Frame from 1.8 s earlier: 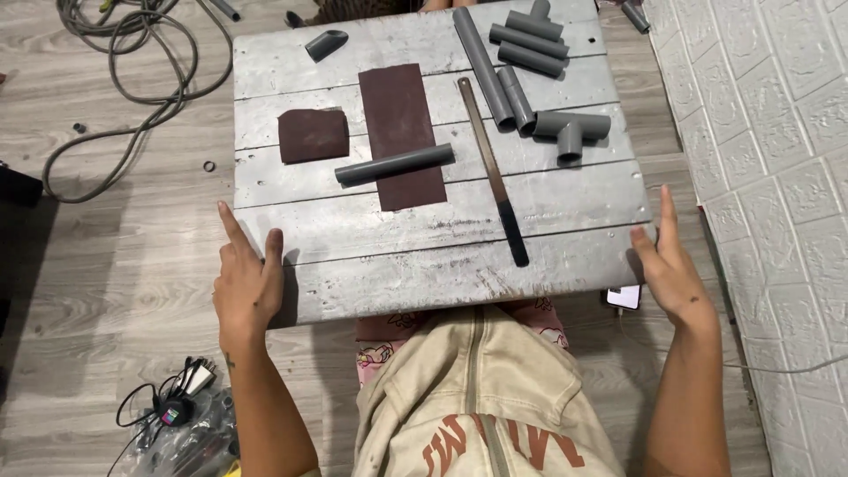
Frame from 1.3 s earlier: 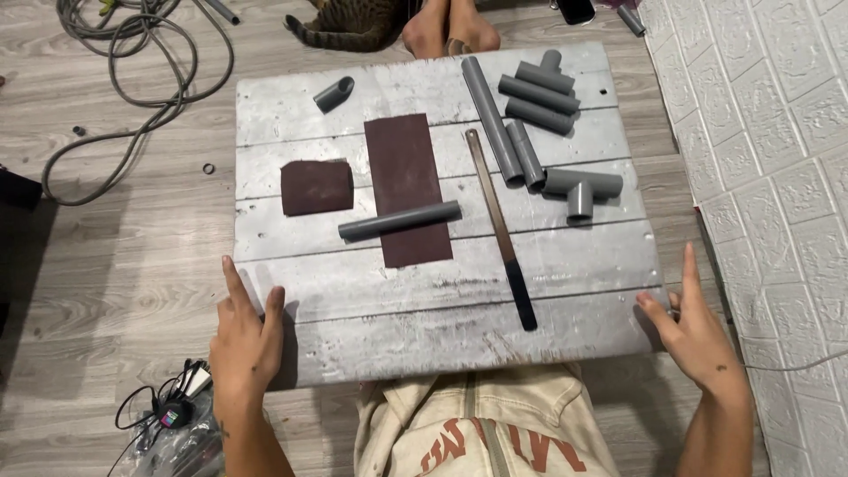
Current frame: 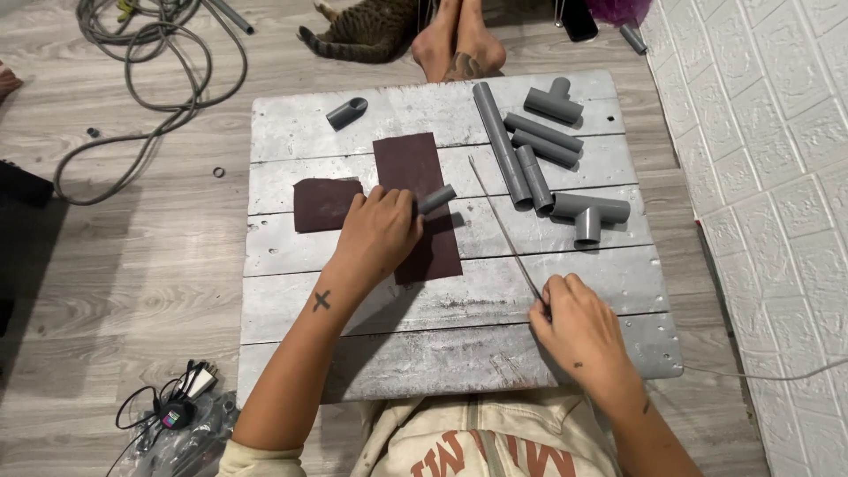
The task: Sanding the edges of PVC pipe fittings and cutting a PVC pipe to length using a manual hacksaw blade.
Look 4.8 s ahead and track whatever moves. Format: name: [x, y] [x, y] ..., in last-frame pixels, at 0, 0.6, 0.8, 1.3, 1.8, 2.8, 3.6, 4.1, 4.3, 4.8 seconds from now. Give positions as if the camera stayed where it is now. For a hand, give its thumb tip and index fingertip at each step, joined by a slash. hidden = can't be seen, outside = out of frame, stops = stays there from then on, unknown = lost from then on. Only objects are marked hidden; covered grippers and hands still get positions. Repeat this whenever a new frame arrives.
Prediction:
gray PVC pipe: [404, 216] [397, 179] [390, 179] [379, 172] [366, 168] [314, 149] [300, 160] [303, 164] [297, 163] [261, 160]
hacksaw blade with black handle: [510, 248] [456, 139] [427, 148] [422, 158] [415, 155] [409, 162] [393, 155] [369, 169] [355, 154] [323, 185]
left hand: [417, 220]/[405, 208] [406, 165]/[417, 186] [400, 164]/[406, 198] [387, 162]/[388, 171] [384, 162]/[379, 167] [331, 145]/[315, 145] [339, 146]/[331, 127] [346, 150]/[332, 135] [341, 147]/[327, 135] [301, 146]/[288, 136]
right hand: [542, 303]/[552, 307] [499, 172]/[496, 165] [490, 174]/[491, 169] [483, 176]/[488, 178] [476, 184]/[483, 185] [470, 196]/[476, 197] [438, 217]/[447, 209] [407, 221]/[413, 213] [391, 207]/[397, 193] [372, 235]/[375, 216]

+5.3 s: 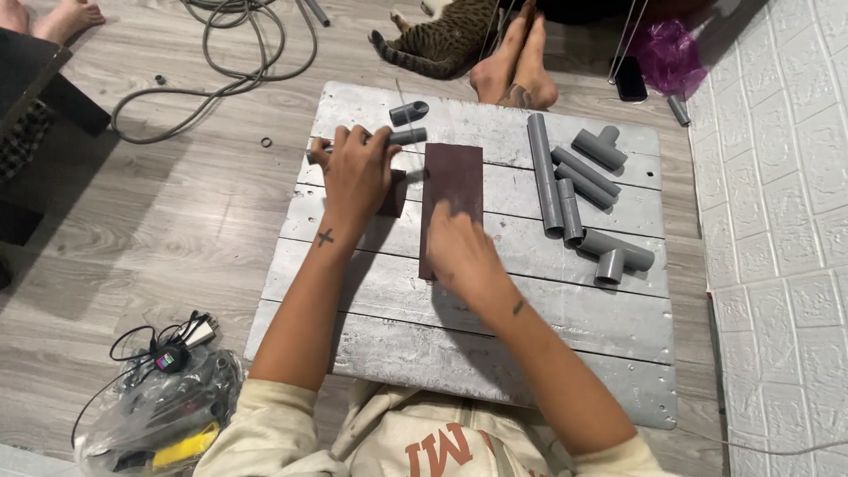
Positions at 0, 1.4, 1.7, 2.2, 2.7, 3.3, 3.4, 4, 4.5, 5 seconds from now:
left hand: [396, 143]/[389, 131] [409, 149]/[400, 135] [397, 141]/[389, 128] [413, 149]/[405, 135] [400, 136]/[392, 123] [397, 134]/[388, 119] [409, 143]/[399, 130] [403, 134]/[396, 122] [392, 127]/[382, 114] [408, 141]/[401, 128]
right hand: [442, 231]/[446, 220] [451, 234]/[454, 230] [453, 244]/[458, 235] [454, 223]/[459, 220] [454, 233]/[455, 235] [453, 232]/[456, 232] [453, 224]/[457, 222] [455, 224]/[459, 218] stops

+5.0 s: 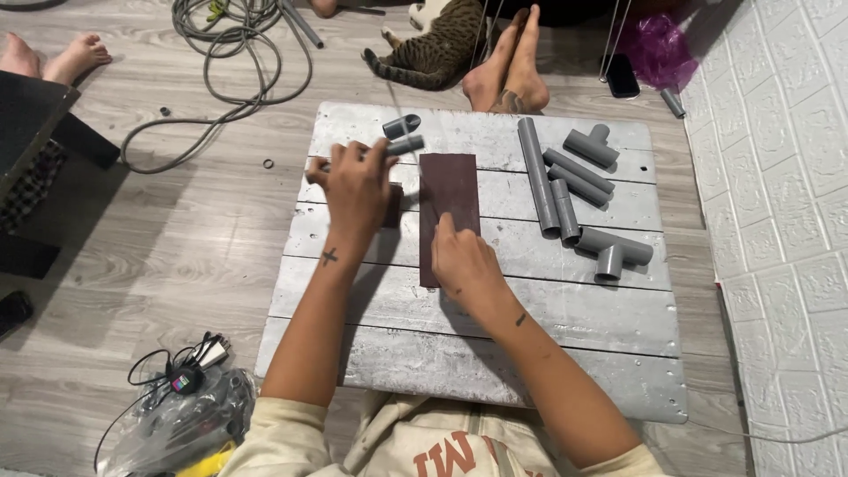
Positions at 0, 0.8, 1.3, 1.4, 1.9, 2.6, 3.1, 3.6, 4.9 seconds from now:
left hand: [395, 155]/[387, 142] [400, 160]/[392, 144] [383, 146]/[373, 132] [396, 156]/[388, 143] [387, 149]/[378, 137] [387, 149]/[378, 137] [397, 157]/[387, 141] [387, 151]/[376, 137] [401, 157]/[393, 141]

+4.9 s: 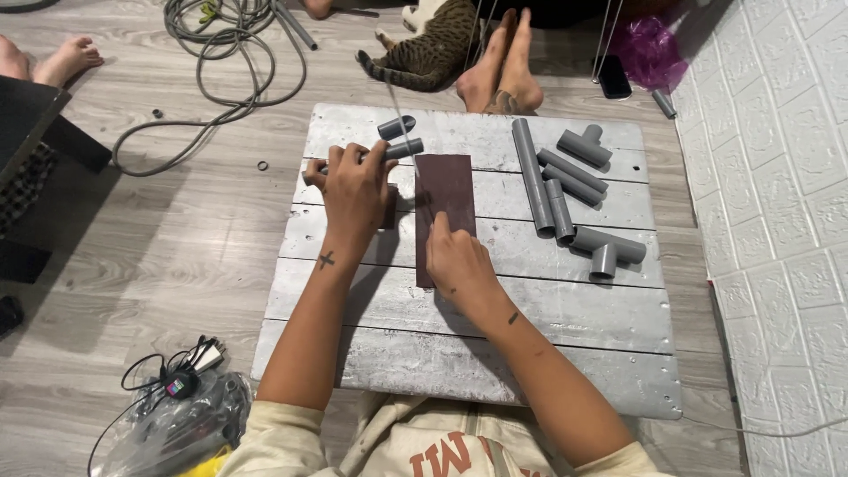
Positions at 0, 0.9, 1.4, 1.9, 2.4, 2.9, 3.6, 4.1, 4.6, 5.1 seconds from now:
gray PVC pipe: [364, 160] [381, 173] [371, 163] [366, 165] [363, 164] [352, 158] [369, 166] [328, 151] [341, 160] [353, 164]
hacksaw blade with black handle: [419, 176] [431, 162] [422, 168] [419, 173] [416, 174] [411, 174] [420, 171] [413, 183] stops
left hand: [395, 159]/[387, 144] [412, 171]/[405, 156] [401, 161]/[394, 146] [397, 162]/[388, 148] [393, 158]/[386, 146] [383, 151]/[374, 138] [397, 164]/[391, 148] [357, 142]/[346, 129] [371, 151]/[362, 139] [382, 157]/[374, 145]
right hand: [435, 233]/[444, 219] [444, 217]/[452, 206] [438, 223]/[444, 213] [435, 227]/[441, 216] [434, 229]/[441, 216] [436, 233]/[442, 222] [436, 225]/[442, 213] [434, 243]/[442, 231] stops

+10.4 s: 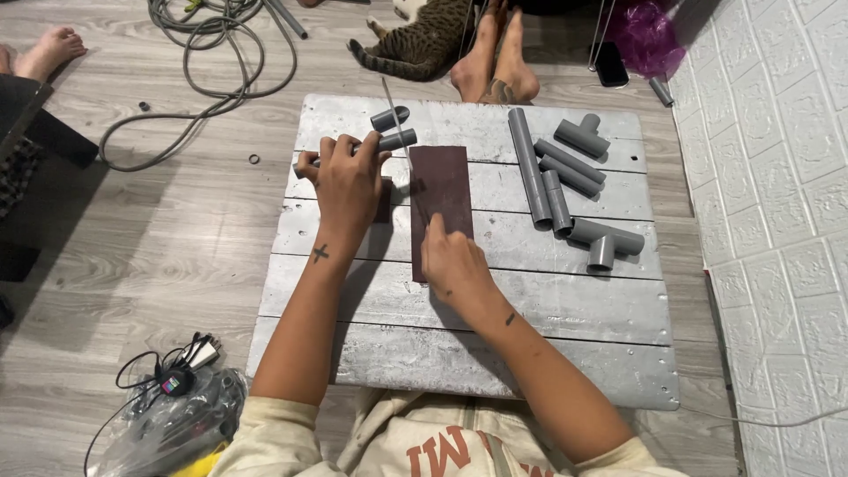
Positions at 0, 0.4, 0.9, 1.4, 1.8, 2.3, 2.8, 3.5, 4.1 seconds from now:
hacksaw blade with black handle: [413, 175] [416, 162] [418, 165] [415, 174] [420, 160] [416, 169] [419, 166] [420, 162] [423, 154]
left hand: [386, 150]/[378, 135] [398, 155]/[389, 141] [398, 157]/[390, 143] [389, 150]/[381, 135] [400, 157]/[393, 142] [392, 150]/[383, 138] [400, 156]/[392, 141] [399, 150]/[392, 136] [404, 155]/[397, 140]
right hand: [432, 233]/[440, 220] [431, 219]/[439, 207] [432, 225]/[439, 211] [432, 232]/[439, 218] [434, 219]/[442, 206] [435, 225]/[442, 213] [435, 225]/[443, 212] [437, 223]/[445, 212] [437, 215]/[445, 203]

